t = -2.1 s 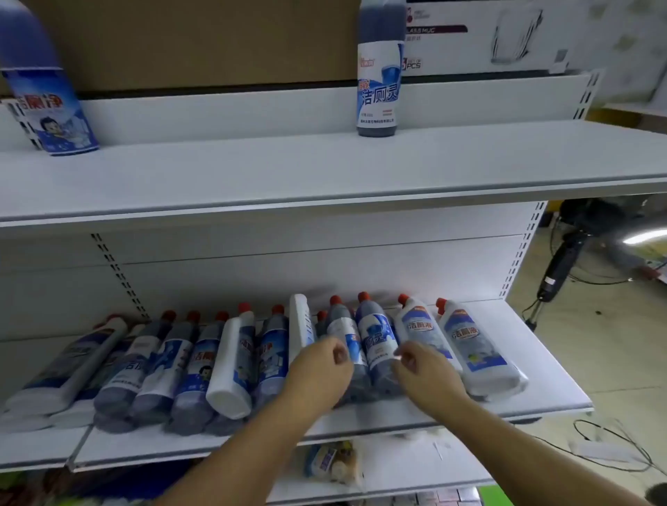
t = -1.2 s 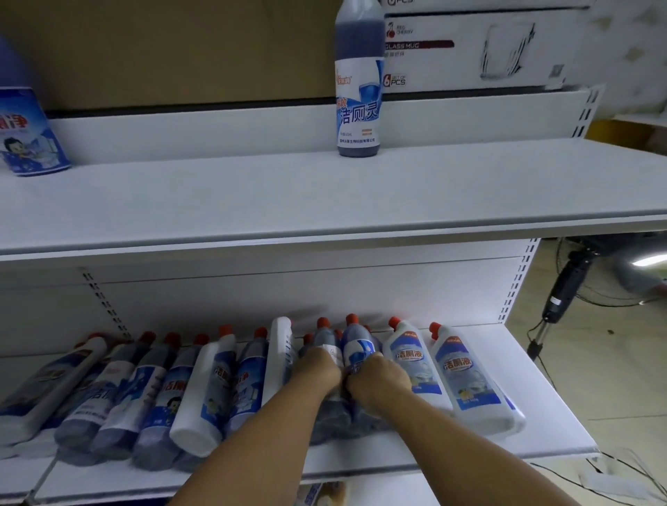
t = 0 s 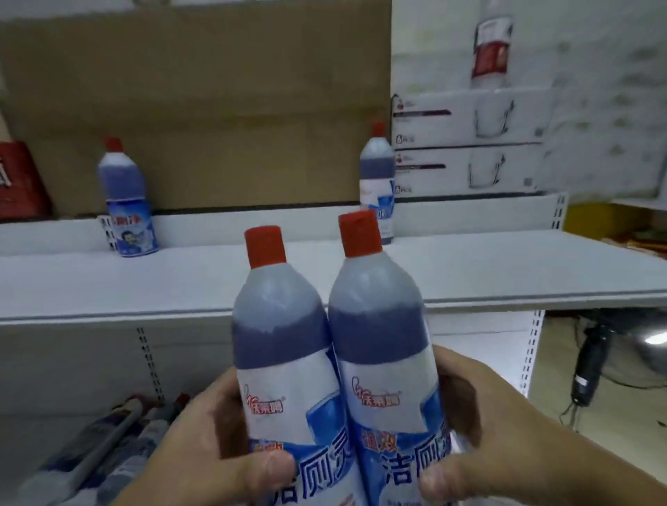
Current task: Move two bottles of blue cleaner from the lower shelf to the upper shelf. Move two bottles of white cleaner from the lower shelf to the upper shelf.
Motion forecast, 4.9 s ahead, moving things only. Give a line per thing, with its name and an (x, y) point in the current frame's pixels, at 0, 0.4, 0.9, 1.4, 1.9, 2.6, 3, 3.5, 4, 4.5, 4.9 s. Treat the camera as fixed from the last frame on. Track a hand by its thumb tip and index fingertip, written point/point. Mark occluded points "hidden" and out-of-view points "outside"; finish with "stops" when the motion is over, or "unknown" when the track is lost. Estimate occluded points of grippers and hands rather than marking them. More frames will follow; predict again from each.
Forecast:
blue cleaner bottle with white label: (290, 386) (357, 175) (346, 147) (343, 154) (345, 177) (341, 188) (338, 187) (341, 204) stops
blue cleaner bottle with white label: (386, 370) (441, 168) (444, 124) (429, 135) (416, 175) (414, 182) (413, 182) (413, 183) (413, 204) stops
left hand: outside/(315, 384) (387, 211)/(364, 167) (353, 185)/(351, 143) (349, 173)/(349, 150) (352, 196)/(350, 172) (351, 232)/(341, 190) (343, 233)/(335, 198) (327, 234)/(315, 222) (376, 437)/(362, 379) (401, 470)/(394, 452) (451, 435)/(416, 425)
right hand: (408, 479)/(368, 353) (434, 237)/(433, 166) (443, 178)/(442, 133) (422, 171)/(425, 142) (409, 208)/(415, 178) (409, 214)/(416, 183) (408, 212)/(416, 183) (410, 213)/(416, 188) (434, 281)/(420, 274) (467, 441)/(485, 423) (464, 441)/(486, 443)

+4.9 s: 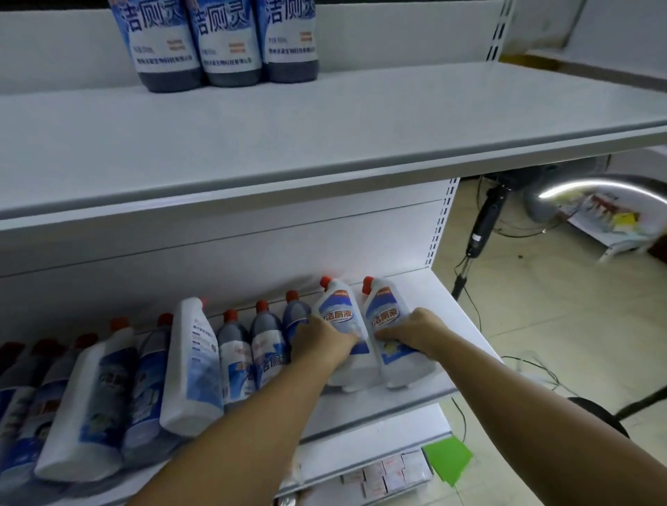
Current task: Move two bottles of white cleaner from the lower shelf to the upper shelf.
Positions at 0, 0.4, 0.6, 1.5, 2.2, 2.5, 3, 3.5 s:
white angled-neck cleaner bottle: (345, 332) (354, 323) (318, 311) hidden hidden hidden hidden hidden
white angled-neck cleaner bottle: (393, 332) (407, 305) (368, 278) hidden hidden hidden hidden hidden
left hand: (359, 329)/(324, 324) (359, 329)/(331, 309) (332, 330)/(313, 310) unknown
right hand: (372, 332)/(394, 329) (377, 314)/(387, 308) (347, 293)/(351, 281) unknown

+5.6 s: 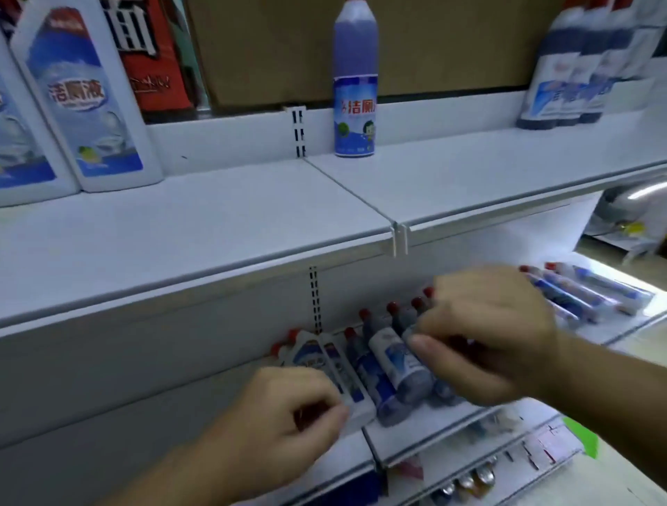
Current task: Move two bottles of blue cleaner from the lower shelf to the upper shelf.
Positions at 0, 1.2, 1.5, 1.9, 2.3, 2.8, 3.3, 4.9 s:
blue cleaner bottle with white label: (394, 357) (378, 353) (423, 360) (637, 365) outside outside outside (553, 79)
blue cleaner bottle with white label: hidden (420, 358) (475, 374) outside outside outside outside (561, 86)
left hand: (350, 406)/(339, 427) (391, 377)/(387, 352) (438, 404)/(435, 356) outside/(632, 345) outside outside outside (602, 123)/(575, 74)
right hand: (402, 315)/(414, 331) (442, 373)/(420, 368) (478, 400)/(464, 385) outside outside outside outside (644, 89)/(629, 61)

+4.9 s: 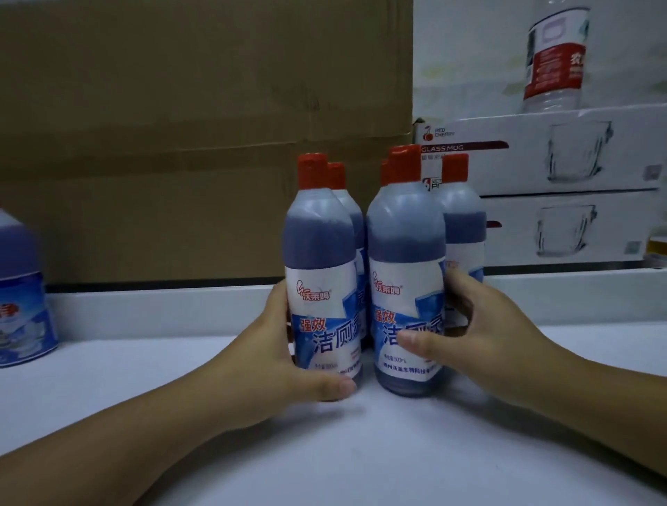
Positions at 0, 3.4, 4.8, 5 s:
blue cleaner bottle with white label: (322, 280) (307, 260) stops
blue cleaner bottle with white label: (407, 276) (330, 266) stops
left hand: (357, 385)/(327, 281) outside unknown
right hand: (401, 343)/(404, 275) outside unknown

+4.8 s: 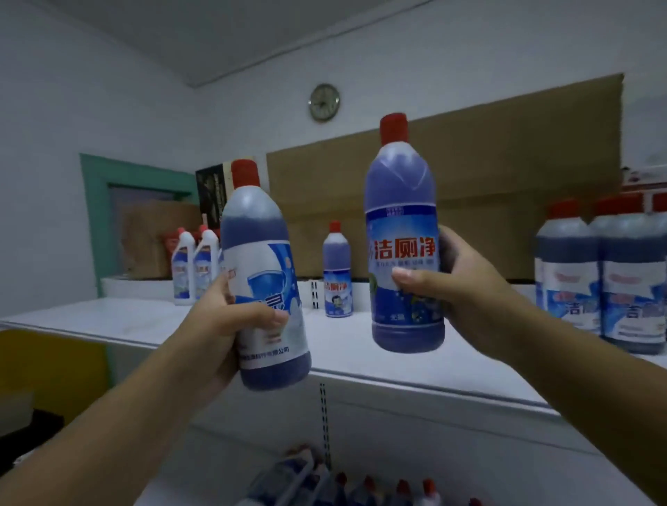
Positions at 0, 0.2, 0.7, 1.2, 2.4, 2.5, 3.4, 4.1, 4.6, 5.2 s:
blue cleaner bottle with white label: (263, 282) (265, 247) (284, 245) (301, 251) (387, 255) (436, 256) (643, 206) outside outside outside
purple-blue cleaner bottle with blue label: (403, 240) (384, 203) (362, 245) (364, 272) (358, 281) stops
left hand: (285, 338)/(286, 275) (284, 287)/(282, 238) (292, 274)/(294, 238) (306, 277)/(316, 246) (399, 276)/(405, 242) (456, 283)/(451, 242) outside/(644, 191) outside outside outside
right hand: (395, 277)/(393, 237) (368, 231)/(377, 200) (344, 262)/(359, 241) (348, 291)/(360, 270) (402, 287)/(413, 286) (469, 297)/(466, 294) outside outside outside outside

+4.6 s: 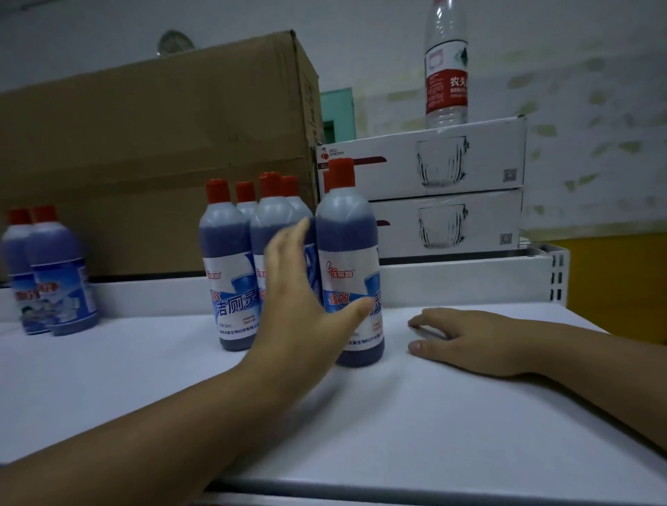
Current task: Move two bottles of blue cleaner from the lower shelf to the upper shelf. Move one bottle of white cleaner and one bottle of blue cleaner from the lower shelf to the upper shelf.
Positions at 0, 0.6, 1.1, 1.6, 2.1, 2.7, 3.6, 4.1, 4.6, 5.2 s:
blue cleaner bottle with white label: (349, 266) (338, 257) (338, 315) stops
blue cleaner bottle with white label: hidden hidden outside outside outside outside outside outside (52, 271) (205, 287)
left hand: (368, 294)/(318, 215) (320, 346)/(361, 329) (355, 345)/(360, 331) outside outside outside outside outside outside outside
right hand: (404, 341)/(400, 317) (404, 341)/(399, 318) (425, 305)/(427, 301) outside outside outside outside unknown

